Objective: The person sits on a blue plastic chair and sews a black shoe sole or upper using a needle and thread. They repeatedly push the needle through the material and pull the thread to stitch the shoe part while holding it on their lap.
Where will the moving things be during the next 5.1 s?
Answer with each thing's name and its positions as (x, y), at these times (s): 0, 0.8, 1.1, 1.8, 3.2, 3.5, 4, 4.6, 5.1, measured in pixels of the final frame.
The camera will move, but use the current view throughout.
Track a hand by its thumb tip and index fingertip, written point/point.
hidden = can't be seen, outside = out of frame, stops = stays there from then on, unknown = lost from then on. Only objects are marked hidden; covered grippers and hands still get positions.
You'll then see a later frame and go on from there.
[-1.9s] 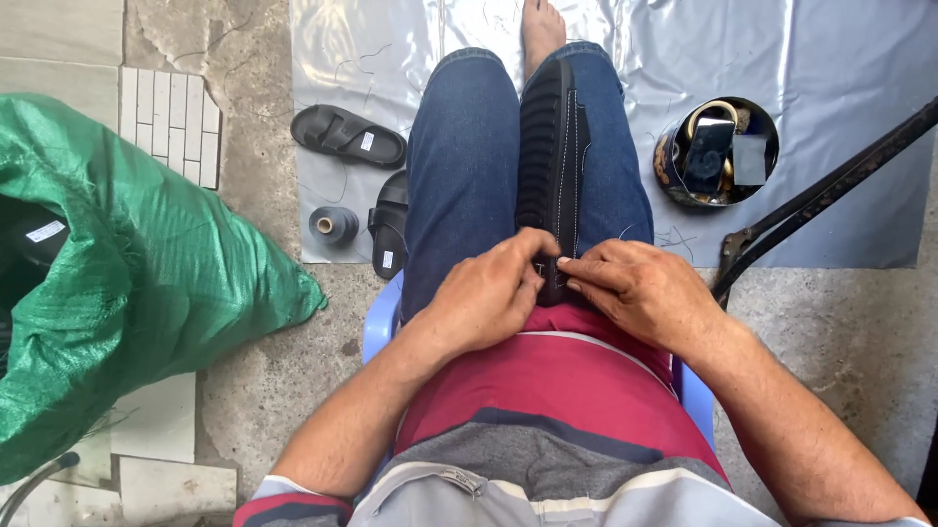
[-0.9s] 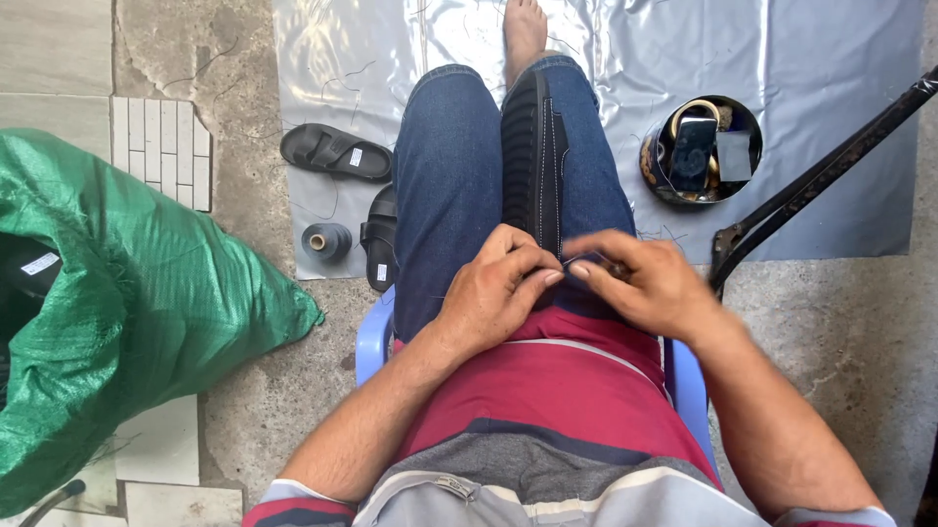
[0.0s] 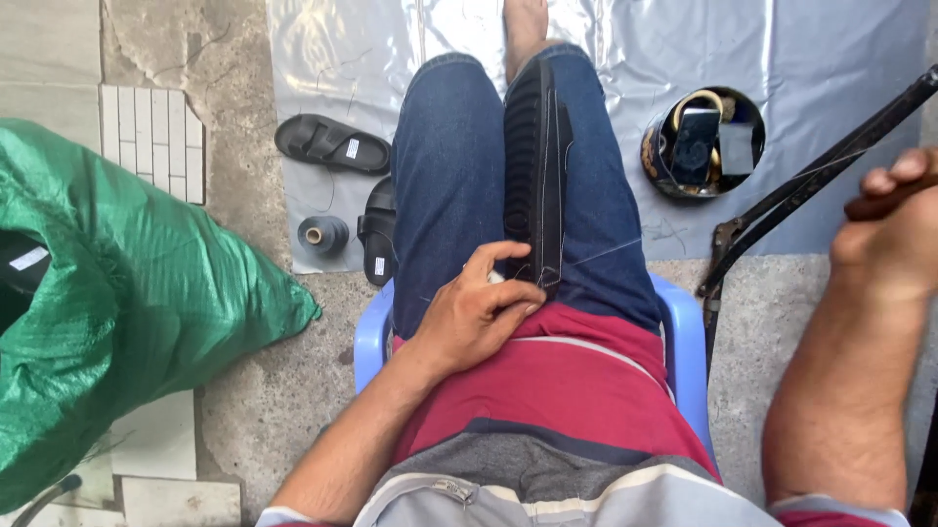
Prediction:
sewing awl needle: (876, 205) (576, 254) (582, 259) (639, 259) (551, 259) (551, 256) (550, 258) (538, 251) (546, 256)
thin gray thread: (623, 244) (554, 268) (537, 268) (572, 263) (524, 266) (524, 266) (524, 266) (524, 266) (517, 285)
left hand: (529, 304)/(539, 298) (501, 329)/(529, 326) (508, 293)/(524, 254) (454, 264)/(472, 262) (534, 287)/(531, 211) (538, 285)/(535, 211) (541, 286)/(537, 213) (542, 281)/(536, 207) (496, 308)/(501, 299)
right hand: outside/(909, 128) (552, 249)/(549, 237) (558, 250)/(552, 242) (628, 257)/(619, 241) (591, 267)/(556, 257) (595, 273)/(557, 258) (584, 273)/(558, 260) (563, 260)/(552, 254) (576, 267)/(563, 259)

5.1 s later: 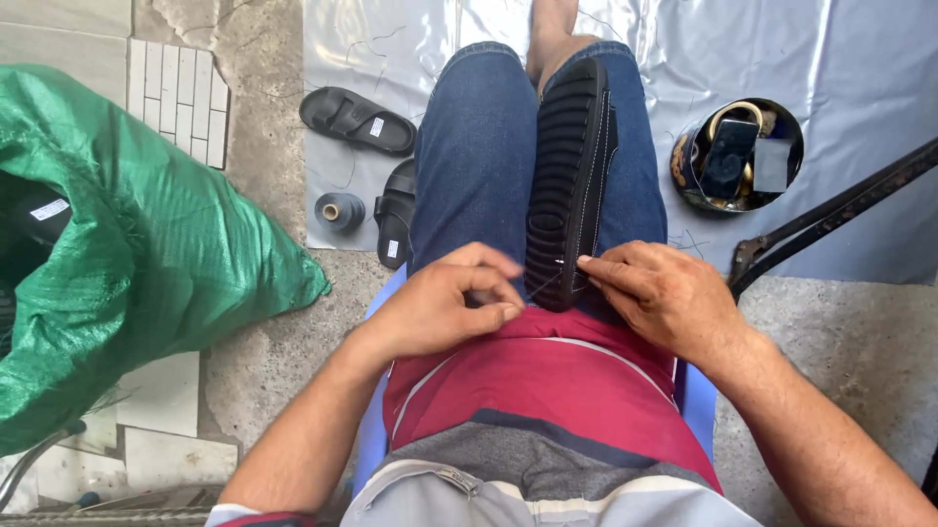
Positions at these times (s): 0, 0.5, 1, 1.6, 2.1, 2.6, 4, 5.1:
black sandal with white stitching: (570, 183) (572, 181) (569, 182) (571, 201) (570, 201) (570, 209) (571, 181) (568, 186)
sewing awl needle: (569, 262) (571, 264) (644, 238) (615, 257) (593, 272) hidden (621, 238) (609, 263)
thin gray thread: (536, 288) (563, 267) (608, 254) (591, 267) (577, 278) (621, 274) (504, 321) (520, 265)
left hand: (514, 310)/(520, 301) (555, 282)/(565, 251) (535, 269)/(581, 249) (580, 284)/(574, 278) (565, 307)/(567, 304) (565, 311)/(569, 308) (407, 402)/(426, 419) (389, 209)/(372, 191)
right hand: (599, 276)/(586, 266) (590, 278)/(580, 266) (672, 278)/(637, 239) (612, 286)/(607, 265) (583, 296)/(589, 297) outside (579, 236)/(575, 225) (644, 288)/(614, 255)

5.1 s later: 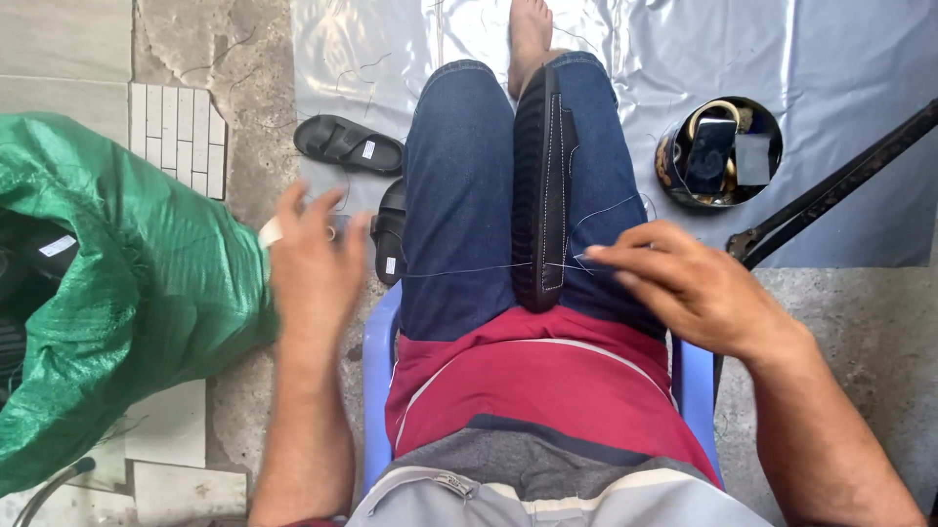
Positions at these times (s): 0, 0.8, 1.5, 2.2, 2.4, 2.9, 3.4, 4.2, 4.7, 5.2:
sewing awl needle: (589, 258) (554, 255) (548, 249) (552, 253) (554, 253) (582, 251) (628, 266) (611, 256) (599, 249) (600, 251)
thin gray thread: (506, 266) (532, 264) (532, 264) (536, 266) (545, 258) (576, 260) (598, 252) (606, 238) (525, 261) (545, 257)
left hand: (378, 221)/(361, 207) (542, 282)/(536, 210) (553, 280)/(547, 208) (511, 297)/(519, 288) (534, 264)/(541, 246) (520, 262)/(564, 238) (571, 265)/(575, 251) (545, 286)/(552, 282) (505, 278)/(514, 268) (532, 286)/(536, 234)
right hand: (623, 279)/(593, 250) (594, 273)/(557, 257) (571, 258)/(560, 251) (577, 265)/(566, 255) (571, 266)/(560, 256) (633, 276)/(594, 247) (629, 279)/(605, 225) (897, 124)/(893, 132) (570, 241)/(566, 233) (571, 232)/(560, 226)

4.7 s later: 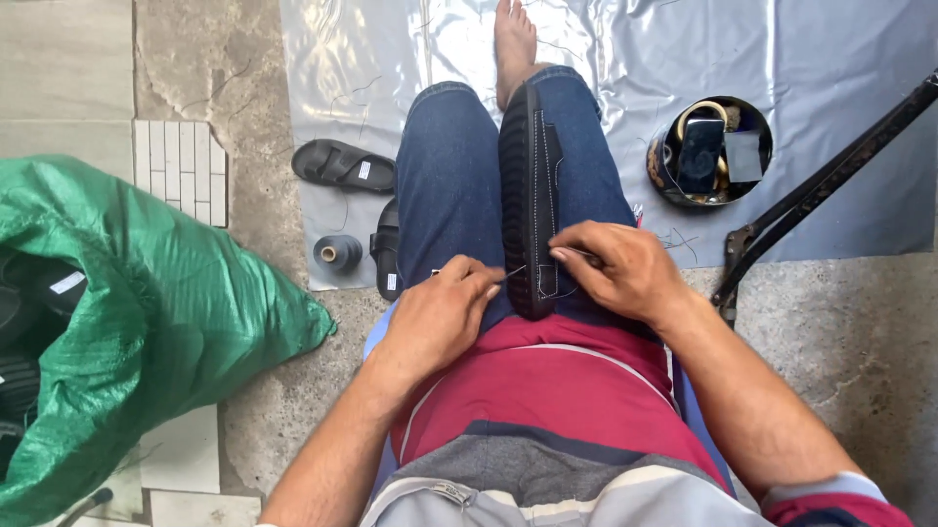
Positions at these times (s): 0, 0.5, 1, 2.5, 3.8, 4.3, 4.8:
sewing awl needle: (586, 258) (587, 259) (610, 262) (546, 256) stops
thin gray thread: (516, 272) (534, 268) (506, 264) (523, 267) stops
left hand: (495, 290)/(504, 280) (522, 297)/(523, 246) (385, 243)/(385, 262) (538, 282)/(528, 211) (538, 287)/(527, 213) (541, 283)/(530, 211) (534, 282)/(526, 228)
right hand: (558, 251)/(553, 243) (558, 242)/(546, 237) (598, 280)/(582, 246) (585, 271)/(546, 257) (579, 268)/(550, 258) (562, 263)/(552, 257) (565, 266)/(556, 258)

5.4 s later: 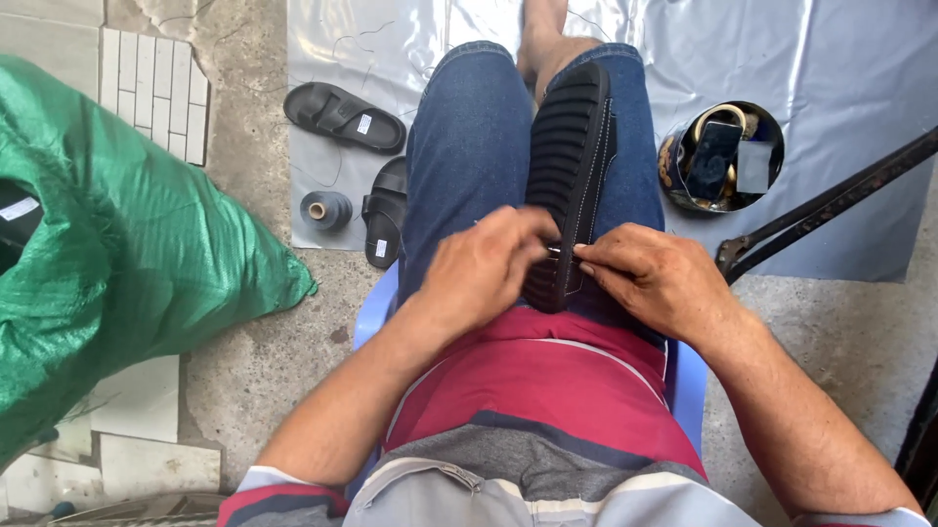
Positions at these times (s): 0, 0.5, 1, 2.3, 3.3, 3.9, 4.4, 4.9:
sewing awl needle: (566, 252) (584, 253) (622, 241) hidden (615, 244) (632, 262) (575, 243) (572, 241)
thin gray thread: (554, 255) (576, 259) (607, 258) (621, 258) (549, 249) (538, 252) (550, 250) (550, 250)
left hand: (546, 260)/(559, 239) (525, 263)/(580, 234) (590, 284)/(592, 242) (554, 290)/(562, 278) (552, 297)/(551, 224) (409, 212)/(414, 222) (552, 273)/(556, 193) (553, 269)/(554, 192)
right hand: (587, 265)/(579, 253) (632, 278)/(597, 246) (660, 277)/(623, 234) outside (583, 229)/(577, 220) (618, 280)/(603, 246) (614, 257)/(583, 244) (610, 253)/(579, 241)

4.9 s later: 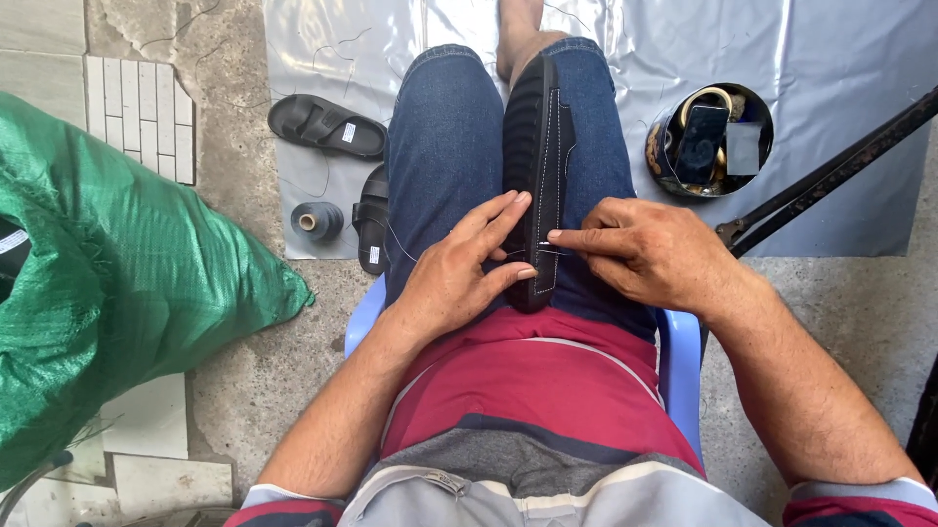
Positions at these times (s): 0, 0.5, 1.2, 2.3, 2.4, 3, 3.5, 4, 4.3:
sewing awl needle: (548, 243) (549, 245) (544, 241) (548, 242) (550, 244) (596, 235) (620, 269) (567, 239) (571, 254)
thin gray thread: (528, 252) (528, 252) (528, 252) (533, 244) (534, 247) (575, 246) (575, 264) (560, 253) (554, 264)
left hand: (530, 273)/(524, 196) (536, 272)/(531, 198) (543, 265)/(540, 192) (522, 257)/(529, 215) (525, 265)/(542, 216) (562, 268)/(567, 220) (566, 268)/(568, 258) (548, 277)/(544, 269) (541, 284)/(543, 276)
right hand: (587, 253)/(555, 243) (592, 266)/(556, 247) (568, 247)/(555, 242) (566, 251)/(560, 243) (565, 252)/(558, 244) (645, 266)/(600, 223) (583, 293)/(578, 220) (583, 251)/(586, 248) (572, 278)/(575, 277)

